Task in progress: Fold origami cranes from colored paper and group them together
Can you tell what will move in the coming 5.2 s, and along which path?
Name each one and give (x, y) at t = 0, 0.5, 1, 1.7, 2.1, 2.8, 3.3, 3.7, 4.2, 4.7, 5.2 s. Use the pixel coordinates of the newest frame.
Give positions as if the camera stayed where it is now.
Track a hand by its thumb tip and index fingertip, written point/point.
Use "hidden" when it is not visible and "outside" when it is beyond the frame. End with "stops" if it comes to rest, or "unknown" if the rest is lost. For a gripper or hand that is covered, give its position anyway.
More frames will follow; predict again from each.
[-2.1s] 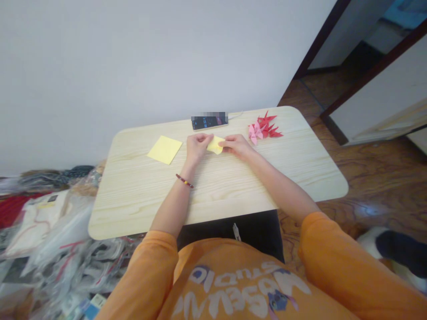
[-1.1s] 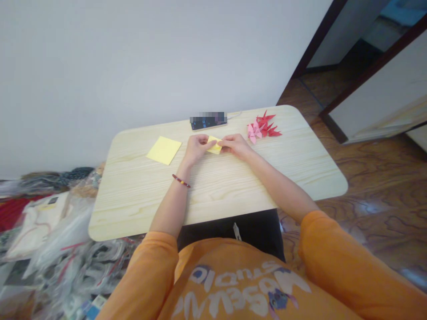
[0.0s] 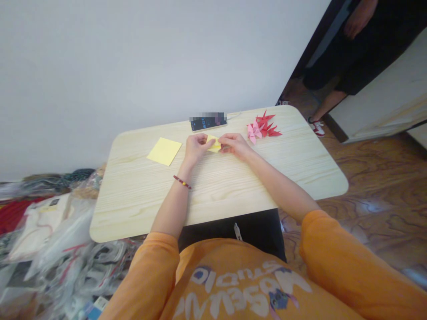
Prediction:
left hand: (215, 140)/(213, 142) (216, 146)/(214, 146) (211, 146)/(210, 147) (207, 135)/(207, 140) (216, 141)/(213, 142) (210, 139)/(205, 135) (210, 143)/(210, 134) (209, 146)/(209, 136) (213, 146)/(213, 134) stops
right hand: (217, 140)/(219, 142) (216, 147)/(222, 147) (216, 148)/(224, 148) (218, 146)/(223, 147) (217, 142)/(221, 143) (223, 143)/(212, 141) (220, 148)/(215, 146) (216, 150)/(214, 149) (220, 148)/(215, 148) (217, 149)/(215, 150) (217, 150)/(213, 152)

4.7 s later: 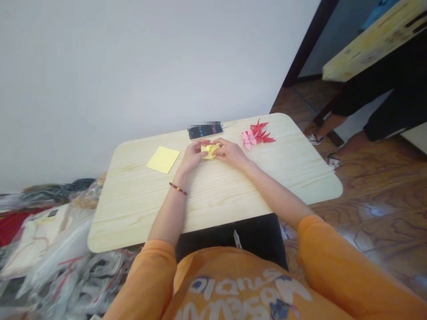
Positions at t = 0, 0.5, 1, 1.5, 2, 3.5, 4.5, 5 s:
left hand: (209, 154)/(210, 142) (208, 155)/(211, 144) (207, 149)/(212, 145) (206, 143)/(211, 143) (209, 151)/(212, 145) (212, 153)/(211, 145) (216, 153)/(212, 144) (218, 154)/(215, 145)
right hand: (215, 156)/(212, 157) (215, 157)/(211, 159) (213, 157)/(209, 159) (212, 159)/(209, 160) (211, 162)/(211, 163) (215, 150)/(212, 137) (215, 147)/(219, 145) (215, 149)/(219, 145)

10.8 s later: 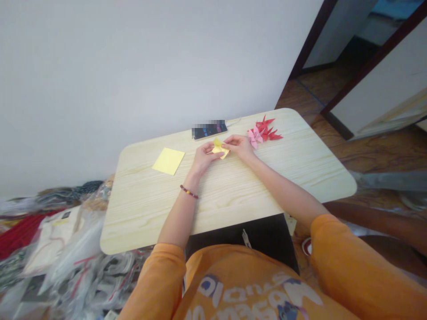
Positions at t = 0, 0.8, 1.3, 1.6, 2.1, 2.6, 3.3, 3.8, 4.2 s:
folded yellow origami paper: (220, 148) (219, 149) (218, 149) (218, 149) (218, 148) (218, 148) (215, 149) (221, 141) (224, 136)
right hand: (220, 146)/(225, 144) (219, 147)/(223, 145) (220, 147)/(223, 144) (219, 147)/(223, 144) (220, 146)/(221, 142) (223, 147)/(224, 139) (221, 147)/(224, 139) (225, 141)/(232, 137) (230, 138)/(237, 135)

